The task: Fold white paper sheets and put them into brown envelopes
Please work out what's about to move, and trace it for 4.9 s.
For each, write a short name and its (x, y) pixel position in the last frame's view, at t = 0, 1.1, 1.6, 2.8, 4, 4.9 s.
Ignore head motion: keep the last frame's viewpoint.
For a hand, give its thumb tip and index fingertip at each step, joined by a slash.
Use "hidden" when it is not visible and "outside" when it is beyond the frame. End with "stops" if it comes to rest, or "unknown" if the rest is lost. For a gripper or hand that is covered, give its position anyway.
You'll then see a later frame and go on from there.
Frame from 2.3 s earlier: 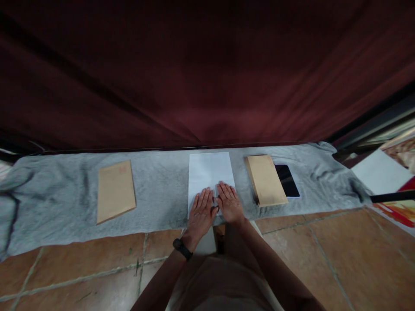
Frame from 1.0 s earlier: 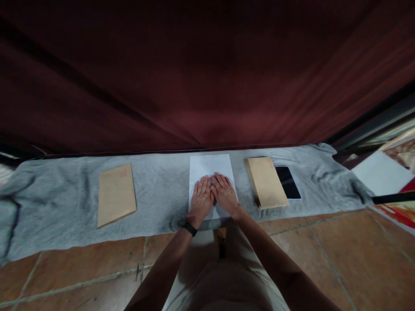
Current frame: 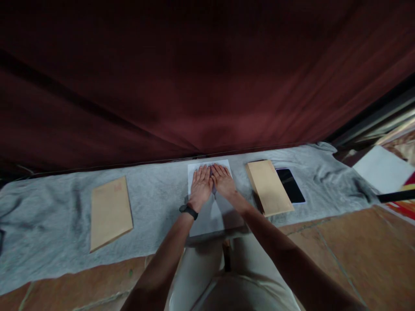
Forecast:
left hand: (210, 179)/(209, 169) (197, 183)/(192, 171) (212, 218)/(213, 204) (196, 227)/(189, 211) (190, 218)/(190, 215) (189, 206)/(188, 202)
right hand: (213, 177)/(211, 168) (226, 179)/(227, 168) (222, 211)/(219, 198) (243, 219)/(239, 207) (237, 207)/(234, 202) (236, 198)/(236, 188)

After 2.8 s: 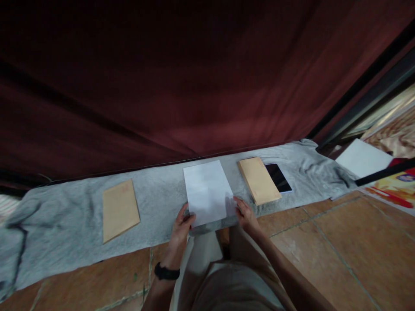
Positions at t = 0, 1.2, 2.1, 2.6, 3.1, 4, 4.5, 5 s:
left hand: (195, 216)/(189, 205) (189, 208)/(189, 207) (188, 200)/(188, 197) (188, 199)/(187, 194) (194, 197)/(195, 190) (203, 189)/(203, 179) (200, 189)/(197, 179) (192, 191)/(188, 182)
right hand: (237, 208)/(232, 198) (230, 197)/(228, 194) (230, 191)/(229, 182) (229, 192)/(227, 184) (229, 193)/(227, 186) (204, 186)/(203, 179) (209, 187)/(210, 178) (221, 187)/(222, 177)

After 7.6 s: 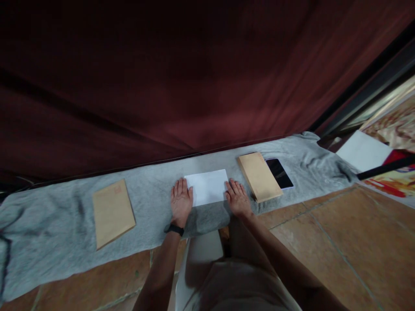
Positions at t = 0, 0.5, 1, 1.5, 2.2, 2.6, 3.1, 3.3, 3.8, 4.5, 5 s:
left hand: (191, 189)/(185, 180) (209, 206)/(208, 193) (195, 214)/(193, 201) (196, 215)/(193, 201) (188, 213)/(181, 199) (203, 213)/(200, 199) (212, 215)/(209, 202) (213, 215)/(209, 203) (211, 216)/(210, 201) (210, 217)/(208, 202) (203, 205)/(200, 196)
right hand: (227, 194)/(226, 183) (230, 194)/(229, 184) (226, 186)/(225, 176) (213, 174)/(213, 170) (222, 181)/(224, 185) (226, 185)/(224, 188) (208, 200)/(201, 196) (201, 200)/(195, 195) (199, 181)/(194, 175) (213, 185)/(211, 176) (224, 191)/(222, 181)

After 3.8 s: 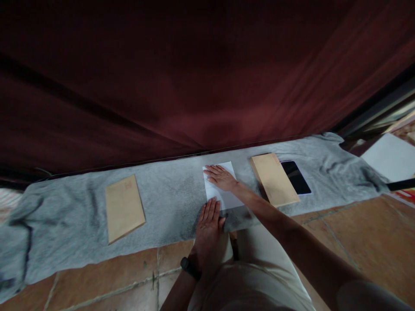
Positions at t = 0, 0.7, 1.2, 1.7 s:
left hand: (221, 218)/(220, 203) (220, 219)/(218, 204) (213, 206)/(210, 196) (215, 209)/(212, 198)
right hand: (209, 180)/(204, 173) (224, 185)/(221, 175) (235, 192)/(233, 182) (236, 200)/(232, 190)

